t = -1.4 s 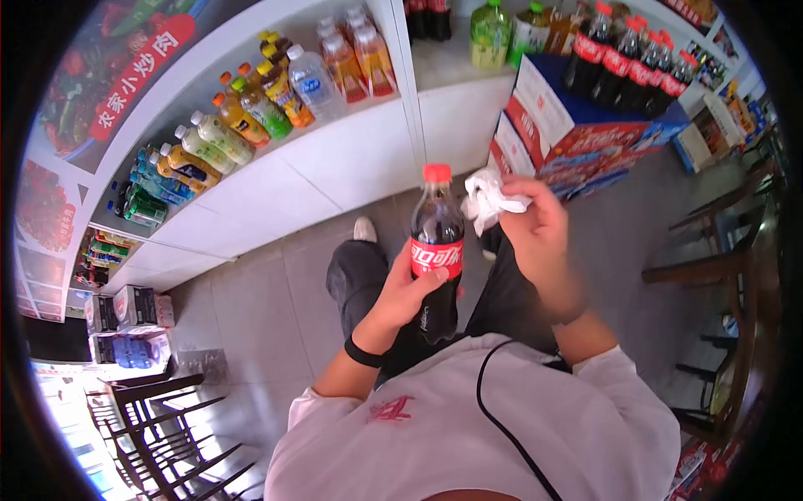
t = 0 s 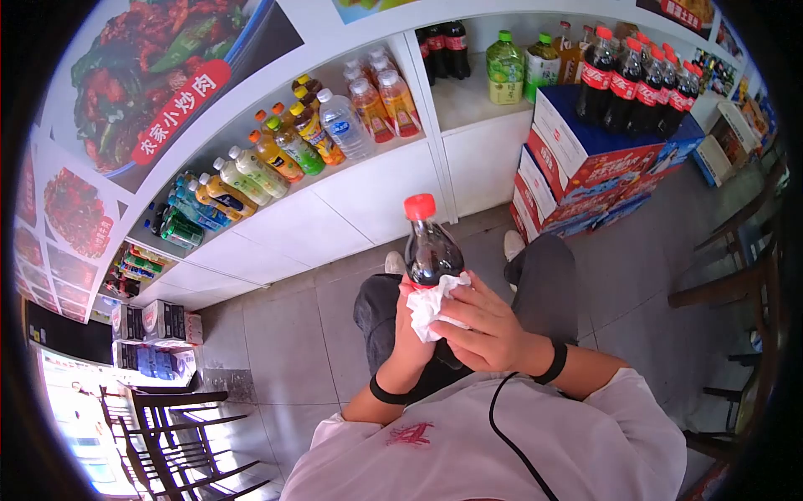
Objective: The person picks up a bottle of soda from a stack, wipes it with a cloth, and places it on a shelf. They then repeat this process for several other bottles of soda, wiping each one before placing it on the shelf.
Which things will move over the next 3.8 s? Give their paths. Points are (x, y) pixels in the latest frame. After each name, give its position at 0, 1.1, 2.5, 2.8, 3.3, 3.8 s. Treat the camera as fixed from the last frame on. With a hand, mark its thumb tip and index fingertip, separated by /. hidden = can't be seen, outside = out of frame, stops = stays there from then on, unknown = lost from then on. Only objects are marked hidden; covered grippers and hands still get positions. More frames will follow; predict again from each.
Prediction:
cola bottle with red cap and label: (435, 283) (426, 278) (412, 286) (441, 301) (437, 290) (396, 270)
crumpled white cloth: (434, 307) (421, 325) (433, 349) (467, 270) (462, 251) (456, 314)
left hand: (422, 289)/(441, 269) (379, 270)/(436, 262) (360, 273)/(427, 266) (389, 281)/(462, 274) (394, 270)/(437, 254) (342, 265)/(398, 237)
right hand: (453, 336)/(435, 322) (444, 360)/(428, 343) (458, 365)/(445, 363) (477, 299)/(465, 286) (458, 296)/(465, 264) (449, 346)/(460, 325)

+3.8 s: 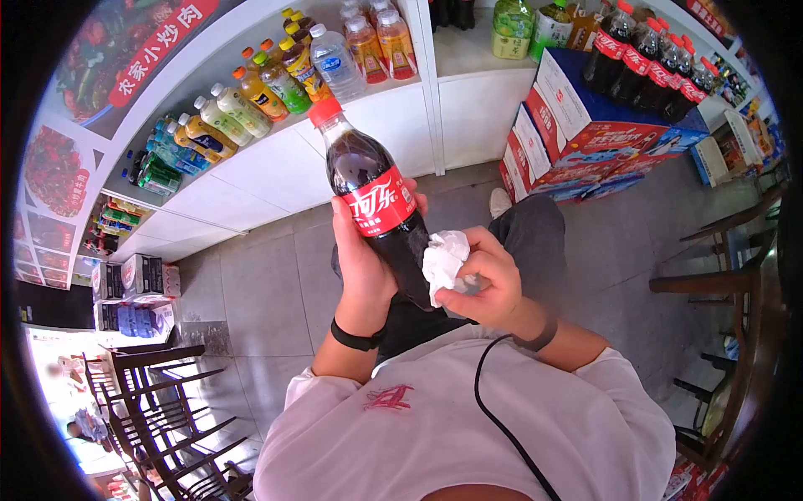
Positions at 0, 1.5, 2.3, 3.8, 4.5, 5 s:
cola bottle with red cap and label: (381, 208) (426, 241) (451, 258) (374, 229) (421, 227) (418, 244)
crumpled white cloth: (445, 262) (496, 207) (465, 207) (446, 258) (477, 228) (491, 213)
left hand: (322, 199)/(386, 171) (379, 209)/(431, 201) (413, 215)/(439, 187) (292, 233)/(360, 181) (383, 247)/(379, 188) (362, 220)/(419, 205)
right hand: (436, 297)/(449, 275) (508, 217)/(487, 193) (475, 234)/(463, 205) (454, 251)/(419, 246) (488, 221)/(447, 235) (502, 197)/(478, 204)

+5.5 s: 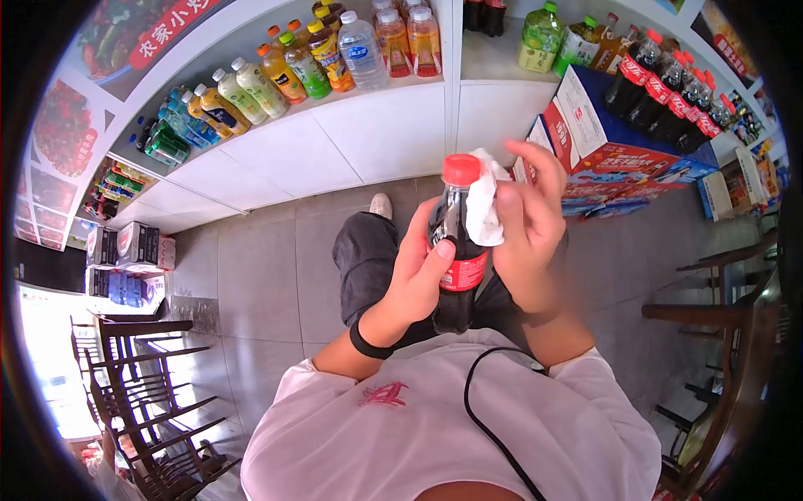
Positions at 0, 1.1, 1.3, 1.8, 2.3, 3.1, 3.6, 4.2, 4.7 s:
cola bottle with red cap and label: (460, 259) (441, 252) (433, 237) (437, 231) (415, 224) (450, 245) (462, 260) (460, 258) (451, 249)
crumpled white cloth: (484, 200) (456, 206) (457, 226) (463, 228) (461, 268) (499, 226) (486, 194) (465, 199) (450, 241)
left hand: (449, 241)/(454, 194) (406, 212)/(436, 186) (394, 205)/(432, 188) (398, 197)/(436, 185) (345, 195)/(418, 182) (439, 216)/(438, 185) (456, 233)/(456, 198) (452, 231)/(451, 191) (415, 208)/(448, 190)
right hand: (494, 191)/(495, 177) (451, 238)/(459, 211) (449, 253)/(455, 233) (453, 257)/(458, 238) (444, 289)/(455, 237) (492, 241)/(497, 207) (479, 215)/(492, 185) (480, 218)/(482, 197) (468, 260)/(466, 243)

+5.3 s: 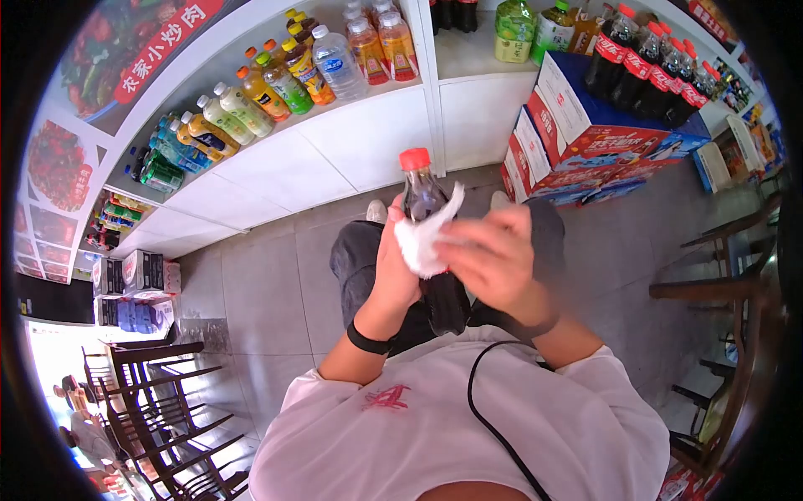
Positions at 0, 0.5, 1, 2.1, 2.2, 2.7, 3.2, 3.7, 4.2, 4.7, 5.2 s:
cola bottle with red cap and label: (434, 250) (423, 247) (409, 230) (387, 225) (384, 224) (381, 225) (396, 222) (433, 254) (436, 257) (434, 255) (420, 238)
crumpled white cloth: (425, 238) (451, 217) (424, 235) (418, 271) (422, 278) (442, 273) (449, 252) (436, 207) (427, 212) (437, 211) (426, 228)
left hand: (391, 209)/(426, 197) (381, 208)/(416, 193) (369, 207)/(405, 191) (333, 199)/(370, 182) (326, 200)/(368, 182) (310, 204)/(370, 164) (329, 197)/(387, 182) (393, 204)/(428, 188) (410, 211)/(428, 191) (401, 213)/(427, 190) (381, 206)/(403, 183)
right hand: (450, 257)/(442, 245) (460, 242)/(461, 228) (434, 266)/(423, 247) (426, 292)/(414, 284) (430, 298)/(417, 290) (441, 305)/(430, 278) (455, 276)/(449, 246) (450, 234)/(444, 198) (450, 239)/(435, 203) (450, 237)/(435, 215) (436, 242)/(445, 224)

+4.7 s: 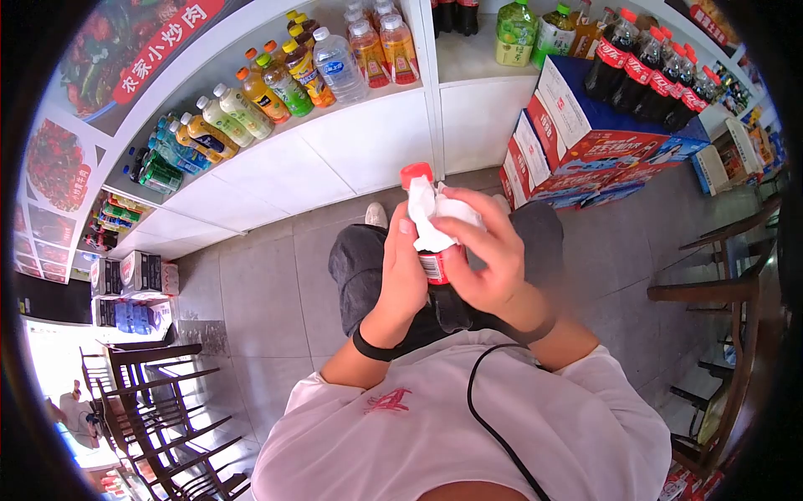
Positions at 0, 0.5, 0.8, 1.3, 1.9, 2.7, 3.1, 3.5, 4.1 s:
cola bottle with red cap and label: (435, 261) (422, 244) (443, 259) (416, 231) (391, 228) (385, 225) (393, 228) (444, 259) (440, 259)
crumpled white cloth: (439, 217) (429, 234) (436, 210) (426, 239) (421, 273) (443, 274) (458, 254) (443, 196) (431, 206)
left hand: (402, 218)/(428, 195) (382, 211)/(405, 188) (420, 223)/(426, 194) (384, 207)/(404, 188) (330, 197)/(371, 183) (313, 209)/(374, 184) (342, 202)/(379, 189) (418, 223)/(417, 183) (425, 231)/(418, 190)
right hand: (452, 244)/(437, 221) (438, 248)/(448, 230) (445, 222)/(454, 202) (433, 252)/(439, 239) (423, 286)/(428, 276) (437, 287)/(442, 243) (457, 259)/(477, 230) (451, 207)/(463, 189) (440, 222)/(448, 195)

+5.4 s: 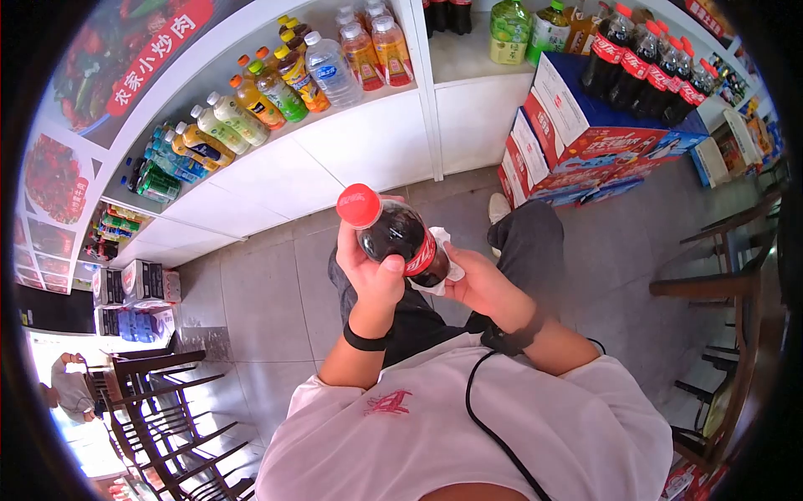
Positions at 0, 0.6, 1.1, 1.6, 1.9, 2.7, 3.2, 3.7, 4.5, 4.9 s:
cola bottle with red cap and label: (404, 245) (414, 233) (464, 221) (478, 177) (481, 152) (559, 29) (576, 32) (578, 28) (579, 27) (581, 11)
crumpled white cloth: (443, 261) (465, 251) (494, 245) (528, 181) (511, 108) outside outside outside outside (527, 9)
left hand: (397, 263)/(364, 193) (416, 227)/(380, 189) (488, 239)/(442, 177) (500, 196)/(474, 146) (496, 173)/(471, 127) (411, 209)/(408, 199) (403, 228)/(398, 219) stops
right hand: (448, 242)/(428, 251) (463, 256)/(454, 230) (464, 261)/(479, 205) (508, 196)/(515, 135) (490, 122)/(488, 98) outside outside outside outside (526, 14)/(523, 3)

